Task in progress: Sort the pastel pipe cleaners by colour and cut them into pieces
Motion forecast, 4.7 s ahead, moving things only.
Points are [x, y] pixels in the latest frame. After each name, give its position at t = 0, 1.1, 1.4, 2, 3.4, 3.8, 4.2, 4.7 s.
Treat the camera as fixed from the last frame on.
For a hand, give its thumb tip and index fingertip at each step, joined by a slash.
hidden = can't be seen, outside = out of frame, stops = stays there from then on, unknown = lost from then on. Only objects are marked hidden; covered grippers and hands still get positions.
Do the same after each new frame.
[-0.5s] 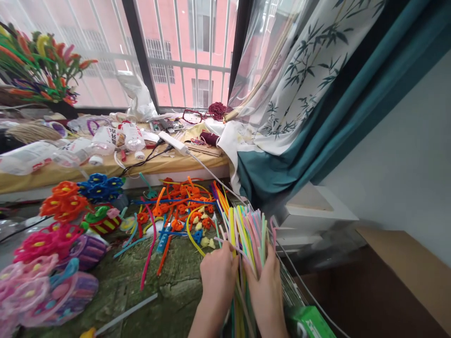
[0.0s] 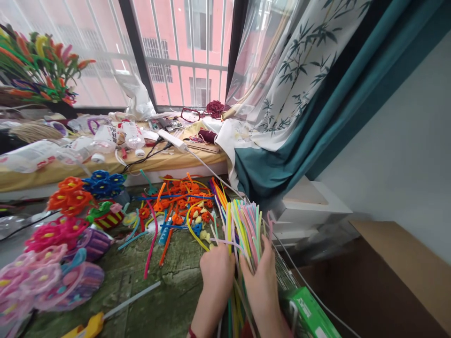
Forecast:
bundle of pastel pipe cleaners: [244, 263] [245, 263] [245, 266] [244, 268] [247, 270] [247, 270] [249, 279] [246, 281]
left hand: [228, 254]/[225, 254] [227, 253]/[224, 254] [228, 254]/[223, 254] [224, 257]/[225, 249] [246, 269]/[245, 259] [244, 265]/[245, 259] [234, 273]/[236, 266] [245, 333]/[246, 336]
right hand: [247, 251]/[262, 236] [248, 274]/[245, 251] [252, 273]/[247, 253] [255, 273]/[255, 250] [254, 272]/[259, 251] [257, 274]/[258, 253] [258, 293]/[264, 264] [268, 299]/[263, 265]

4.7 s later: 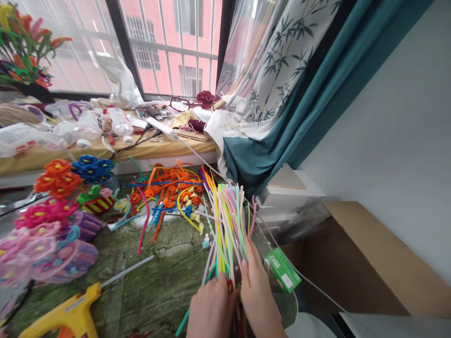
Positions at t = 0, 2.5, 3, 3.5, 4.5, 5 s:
right hand: [247, 261]/[244, 236] [226, 253]/[245, 227] [229, 249]/[246, 226] [234, 249]/[246, 230] [232, 246]/[243, 234] [225, 249]/[242, 233]

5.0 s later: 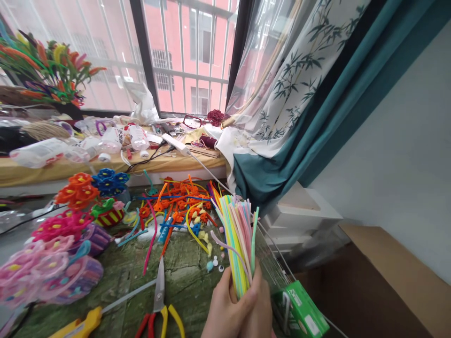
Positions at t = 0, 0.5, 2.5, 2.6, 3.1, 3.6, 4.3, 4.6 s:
bundle of pastel pipe cleaners: [241, 268] [233, 273] outside outside outside outside outside outside
left hand: [256, 289]/[249, 269] [252, 290]/[246, 278] outside outside outside outside outside outside
right hand: [237, 275]/[256, 257] [235, 303]/[249, 277] outside/[225, 312] outside/[220, 337] unknown

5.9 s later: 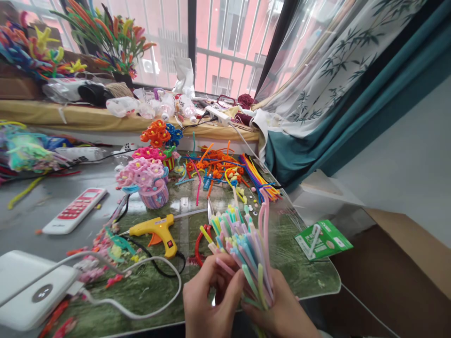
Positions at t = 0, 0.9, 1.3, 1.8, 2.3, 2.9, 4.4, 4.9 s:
left hand: [243, 270]/[240, 275] [245, 270]/[238, 281] [240, 269]/[231, 290] [234, 266]/[233, 274] [228, 264]/[219, 258] [236, 267]/[223, 252] unknown
right hand: [242, 307]/[228, 260] [240, 312]/[227, 270] [237, 314]/[223, 264] [244, 308]/[228, 269] [243, 309]/[226, 263] [245, 306]/[230, 268] [248, 306]/[234, 257] [248, 290]/[243, 260]

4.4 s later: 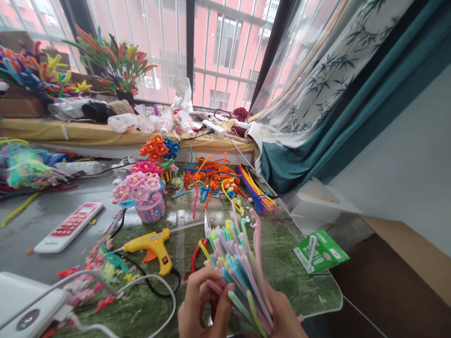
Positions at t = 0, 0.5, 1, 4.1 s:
bundle of pastel pipe cleaners: [247, 286] [251, 284] [251, 286] [239, 292]
right hand: [246, 329]/[231, 274] [247, 310]/[241, 276] [246, 322]/[236, 272] outside/[221, 286]

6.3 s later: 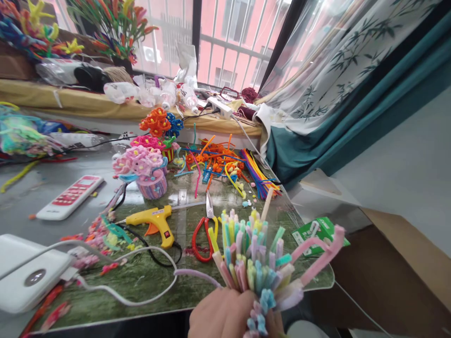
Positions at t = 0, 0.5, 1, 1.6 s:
bundle of pastel pipe cleaners: hidden hidden [245, 260] [230, 236]

